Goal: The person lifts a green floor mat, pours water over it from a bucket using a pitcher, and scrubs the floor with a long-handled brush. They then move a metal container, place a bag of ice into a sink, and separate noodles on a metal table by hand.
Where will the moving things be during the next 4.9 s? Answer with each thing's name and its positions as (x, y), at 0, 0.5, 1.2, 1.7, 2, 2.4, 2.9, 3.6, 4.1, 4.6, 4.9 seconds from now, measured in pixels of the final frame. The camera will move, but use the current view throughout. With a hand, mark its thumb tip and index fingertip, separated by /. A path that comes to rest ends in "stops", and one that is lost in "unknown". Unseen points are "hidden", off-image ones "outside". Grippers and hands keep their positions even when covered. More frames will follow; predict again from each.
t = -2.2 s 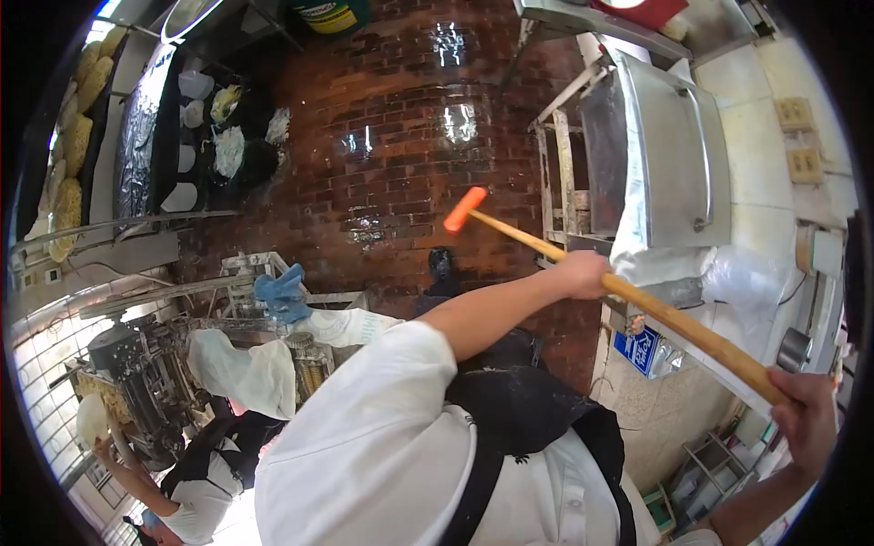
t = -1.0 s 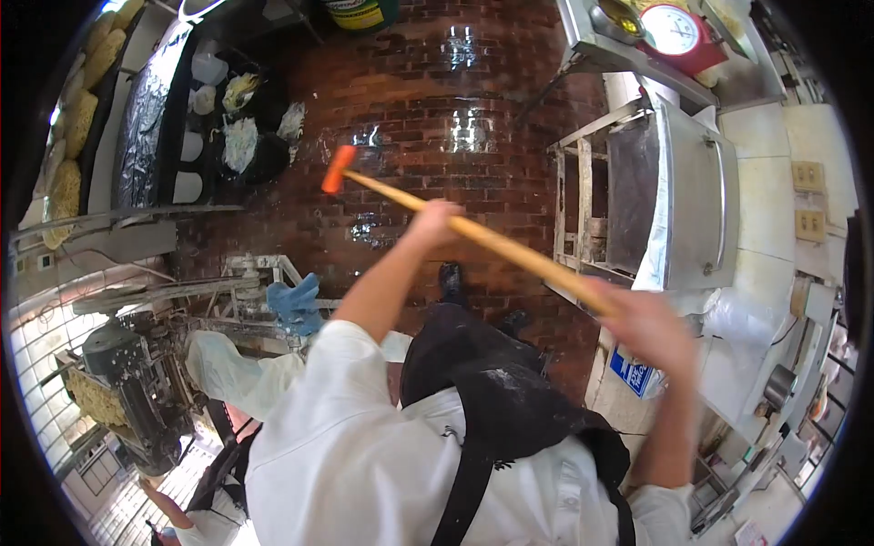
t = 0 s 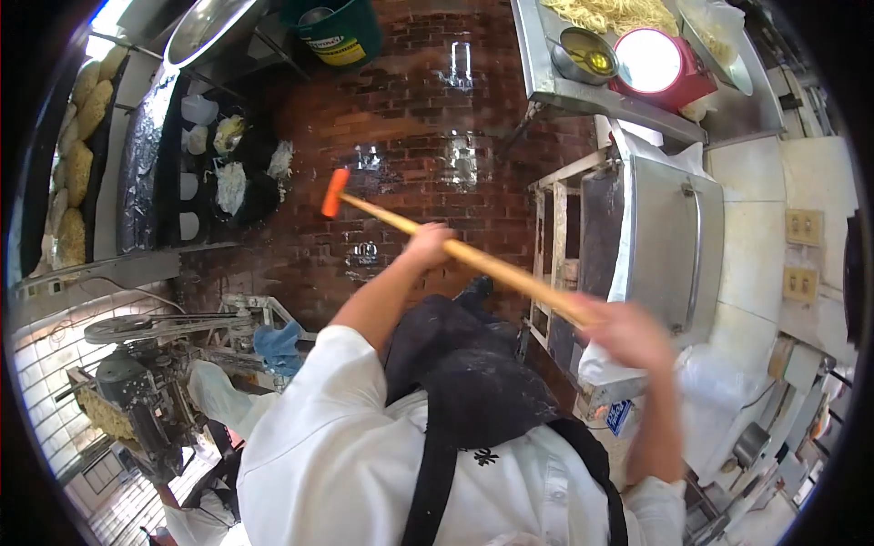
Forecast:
long-handled orange scrub brush: (448, 246) (617, 216) (415, 101) (398, 55) (411, 40) outside (376, 12) (331, 39) (389, 40) (448, 80) (372, 140)
left hand: (448, 258)/(450, 242) (621, 242)/(618, 234) (445, 139)/(451, 131) (424, 98)/(424, 93) (430, 83)/(431, 79) (493, 18)/(490, 18) (397, 47)/(402, 43) (348, 67)/(346, 61) (421, 72)/(420, 69) (476, 109)/(471, 103) (400, 163)/(400, 156)
right hand: (586, 337)/(576, 301) (820, 350)/(827, 304) (688, 91)/(651, 41) outside outside outside outside (401, 4)/outside outside (629, 28)/outside (517, 90)/(484, 69)

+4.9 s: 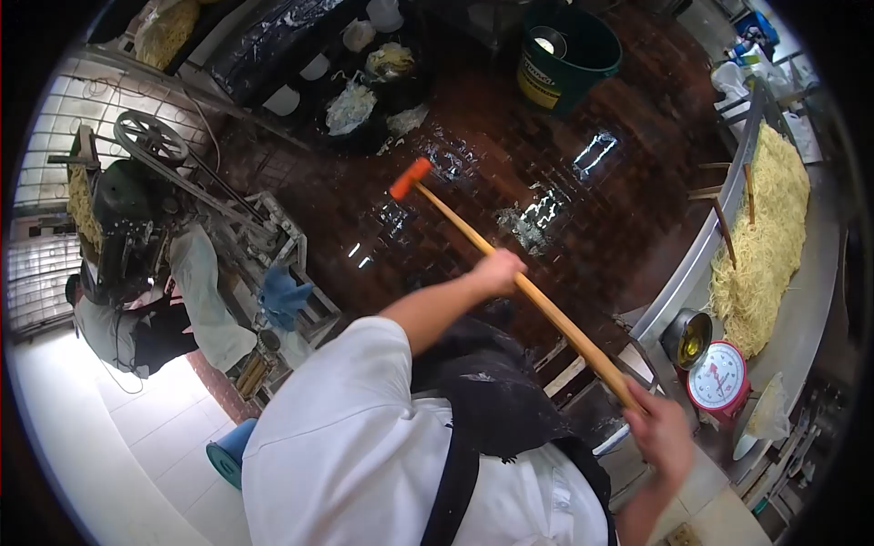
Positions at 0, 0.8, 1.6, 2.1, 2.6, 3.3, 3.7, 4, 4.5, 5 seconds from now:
long-handled orange scrub brush: (516, 276) (363, 224) (360, 248) (359, 230) (334, 235) (308, 217) (266, 187) (308, 244) (321, 314) (271, 502)
left hand: (509, 281)/(514, 275) (385, 232)/(387, 226) (374, 251)/(376, 248) (398, 259)/(403, 257) (362, 255)/(363, 253) (341, 221)/(335, 209) (294, 209)/(293, 188) (342, 252)/(340, 236) (333, 320)/(316, 318) (288, 503)/(278, 504)
right hand: (627, 418)/(632, 380) (443, 329)/(445, 288) (445, 340)/(451, 310) (478, 339)/(480, 306) (414, 316)/(412, 280) (367, 299)/(365, 259) (318, 235)/(321, 204) (382, 316)/(382, 272) (326, 464)/(313, 373) (310, 519)/(292, 496)

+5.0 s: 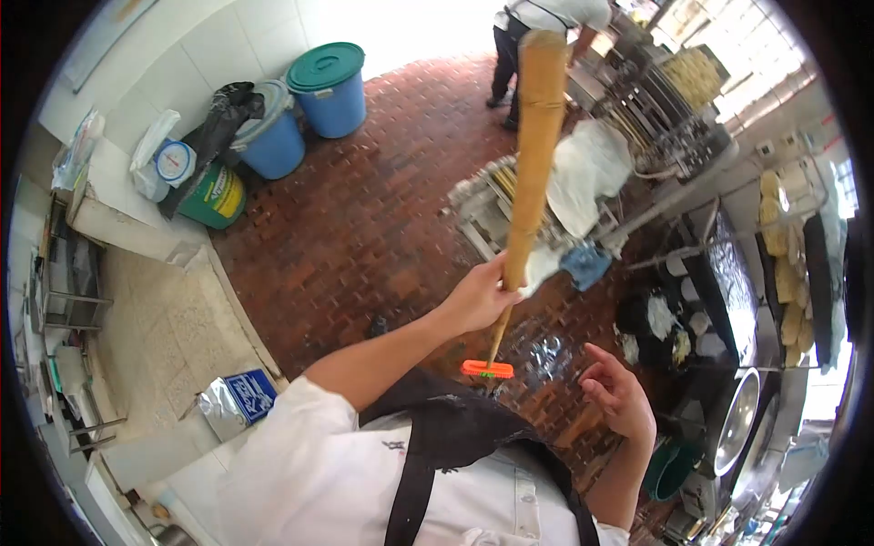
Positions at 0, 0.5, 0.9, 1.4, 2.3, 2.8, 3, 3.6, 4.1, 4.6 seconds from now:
long-handled orange scrub brush: (516, 259) (320, 126) (313, 31) outside (368, 84) (386, 104) (400, 111) (424, 112) (423, 106) (443, 26)
left hand: (518, 296)/(519, 276) (327, 148)/(325, 127) (326, 46)/(321, 36) outside (365, 122)/(369, 121) (383, 130)/(385, 135) (397, 139)/(402, 143) (413, 145)/(421, 142) (413, 126)/(418, 130) (428, 32)/(432, 30)
right hand: (580, 383)/(586, 347) (399, 239)/(401, 208) (376, 151)/(381, 138) (361, 67)/(370, 66) (286, 44)/(298, 60) (306, 79)/(310, 92) (325, 86)/(331, 98) (343, 79)/(355, 99) (326, 83)/(339, 105) (401, 14)/(431, 38)

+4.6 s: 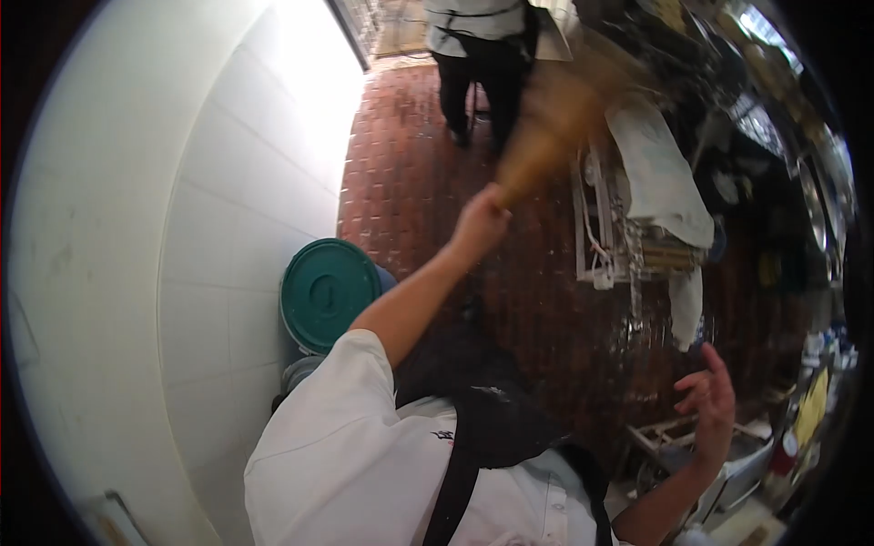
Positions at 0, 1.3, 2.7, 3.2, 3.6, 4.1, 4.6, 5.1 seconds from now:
long-handled orange scrub brush: (512, 184) (224, 244) hidden hidden hidden hidden hidden hidden
left hand: (504, 210)/(507, 203) (245, 227)/(241, 241) (688, 327)/(685, 321) (730, 347)/(726, 346) (744, 387)/(737, 384) (771, 352)/(768, 350) (749, 327)/(746, 328) (764, 362)/(762, 364)
right hand: (706, 379)/(709, 344) (543, 427)/(571, 388) (737, 458)/(738, 453) (754, 453)/(752, 452) (766, 451)/(760, 456) (743, 512)/(739, 521) outside outside

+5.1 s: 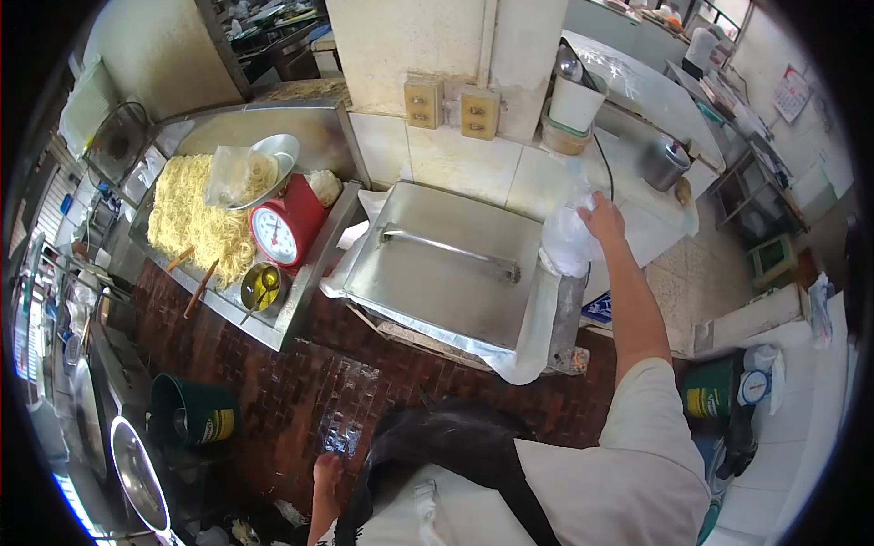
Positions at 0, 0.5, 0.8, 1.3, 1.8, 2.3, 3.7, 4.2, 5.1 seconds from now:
translucent white plastic bag: (571, 236) (571, 235) (570, 233) (575, 235) (578, 228) (580, 230) (569, 238) (501, 242) (409, 261)
left hand: (342, 453)/(341, 446) (344, 478)/(345, 474) (345, 475)/(348, 473) (358, 471)/(354, 471) (336, 488)/(332, 488) (327, 477)/(321, 476) (341, 482)/(340, 480) (344, 478)/(341, 476) (336, 500)/(337, 501)
right hand: (581, 210)/(594, 197) (582, 211)/(596, 192) (579, 203)/(601, 178) (590, 218)/(593, 191) (603, 211)/(605, 182) (610, 212)/(613, 184) (579, 212)/(587, 199) (508, 211)/(513, 190) (422, 234)/(428, 190)

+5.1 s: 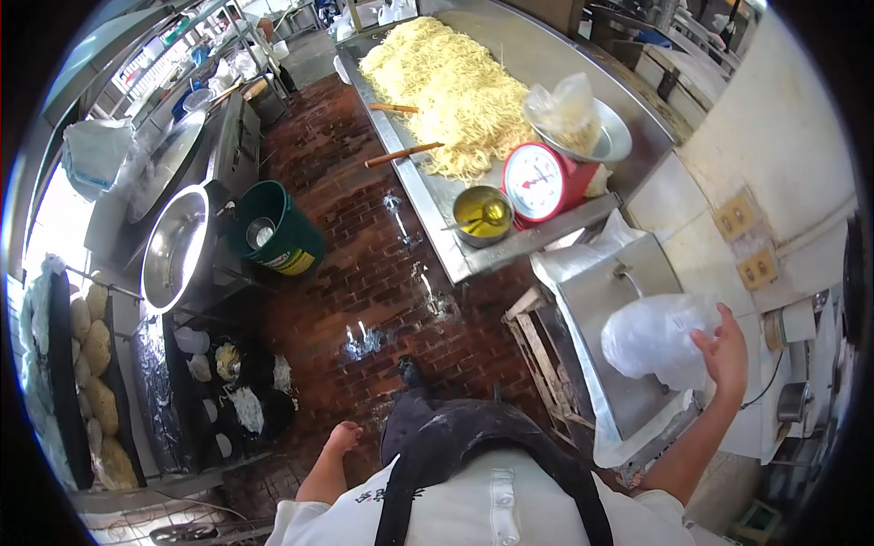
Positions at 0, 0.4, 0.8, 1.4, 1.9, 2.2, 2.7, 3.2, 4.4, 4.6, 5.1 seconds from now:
dark brown wooden stick: (404, 153) (404, 153) (404, 153) (404, 153) (397, 136) (381, 75) (389, 0) (340, 8) (365, 34) (368, 28) (368, 28)
light brown bamboo stick: (393, 108) (393, 108) (393, 108) (393, 108) (393, 108) (396, 105) (374, 70) (335, 26) (350, 33) stops
left hand: (362, 427)/(360, 427) (300, 368)/(298, 371) (306, 261)/(307, 259) (279, 308)/(277, 312) (321, 131)/(324, 130) (382, 113)/(382, 108) (363, 74)/(363, 78) (305, 39)/(306, 43) (342, 45)/(342, 39) (381, 35)/(384, 28) (397, 30)/(401, 29)
right hand: (692, 337)/(715, 308) (687, 328)/(716, 315) (625, 222)/(647, 208) (383, 171)/(376, 150) (378, 145)/(377, 140) (377, 74)/(380, 68) outside (328, 20)/(326, 17) (383, 42)/(389, 36) (403, 33)/(412, 22) (404, 27)/(407, 19)

